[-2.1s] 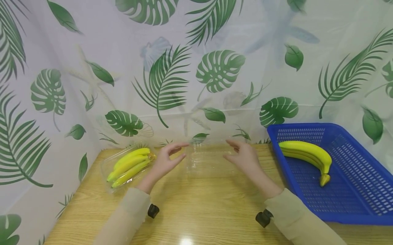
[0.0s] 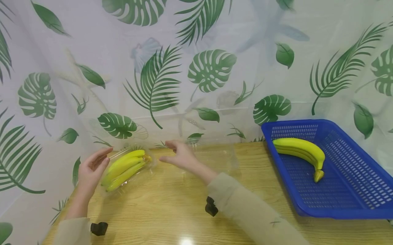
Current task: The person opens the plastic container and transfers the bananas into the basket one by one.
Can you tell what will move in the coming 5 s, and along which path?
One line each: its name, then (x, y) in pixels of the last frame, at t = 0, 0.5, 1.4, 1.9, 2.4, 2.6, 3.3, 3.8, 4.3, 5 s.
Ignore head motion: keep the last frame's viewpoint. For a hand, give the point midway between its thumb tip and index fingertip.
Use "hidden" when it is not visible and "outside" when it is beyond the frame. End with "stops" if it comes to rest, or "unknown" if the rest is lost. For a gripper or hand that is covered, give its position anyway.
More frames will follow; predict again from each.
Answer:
clear plastic container with bananas: (125, 170) (125, 170) (124, 169) (126, 169) (126, 171) (126, 172) (129, 181) (135, 189) (143, 194) (154, 200)
left hand: (123, 151) (107, 158) (106, 165) (113, 167) (115, 169) (115, 170) (117, 178) (122, 184) (129, 188) (139, 190)
right hand: (171, 148) (168, 152) (158, 157) (159, 159) (159, 164) (160, 166) (164, 176) (173, 185) (181, 192) (196, 204)

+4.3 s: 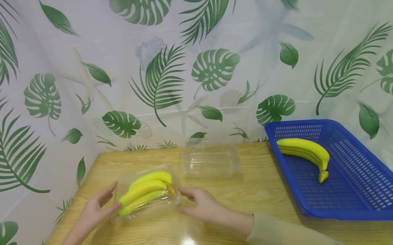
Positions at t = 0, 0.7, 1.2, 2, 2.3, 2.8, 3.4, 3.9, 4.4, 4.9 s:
clear plastic container with bananas: (147, 193) (158, 199) (161, 207) (183, 206) (191, 205) (205, 201) (215, 199) (221, 197) (224, 196) (224, 196)
left hand: (132, 187) (142, 189) (144, 196) (165, 194) (173, 193) (185, 188) (194, 185) (198, 182) (201, 181) (202, 181)
right hand: (184, 191) (199, 203) (202, 213) (224, 213) (233, 209) (245, 205) (254, 200) (259, 199) (263, 199) (266, 200)

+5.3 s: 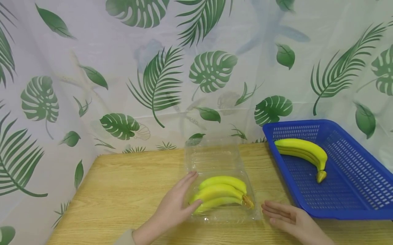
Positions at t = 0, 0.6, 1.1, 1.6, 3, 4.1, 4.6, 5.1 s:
left hand: (205, 181) (225, 184) (240, 188) (249, 195) (256, 198) stops
right hand: (267, 201) (268, 204) (263, 210) (261, 209) (259, 209) stops

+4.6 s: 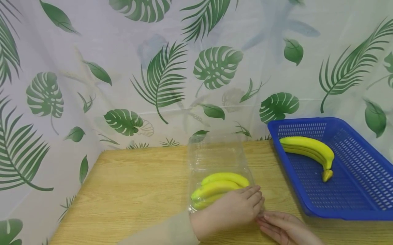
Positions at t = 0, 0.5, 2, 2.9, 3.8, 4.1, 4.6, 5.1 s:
left hand: (262, 197) (261, 197) (263, 197) (240, 189) (216, 183) (208, 184) (201, 188) (201, 191)
right hand: (262, 208) (261, 207) (259, 206) (245, 212) (230, 214) (225, 215) (215, 217) (208, 215)

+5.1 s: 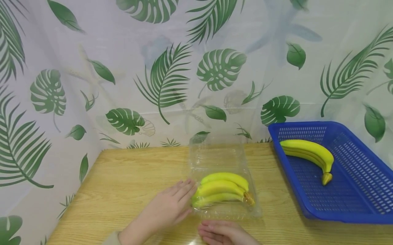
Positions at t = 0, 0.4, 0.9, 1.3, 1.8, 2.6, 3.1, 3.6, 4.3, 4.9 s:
left hand: (202, 192) (201, 194) (200, 193) (202, 196) (201, 198) (205, 198) (205, 197) (207, 198) stops
right hand: (209, 215) (206, 212) (204, 209) (204, 209) (204, 209) (204, 209) stops

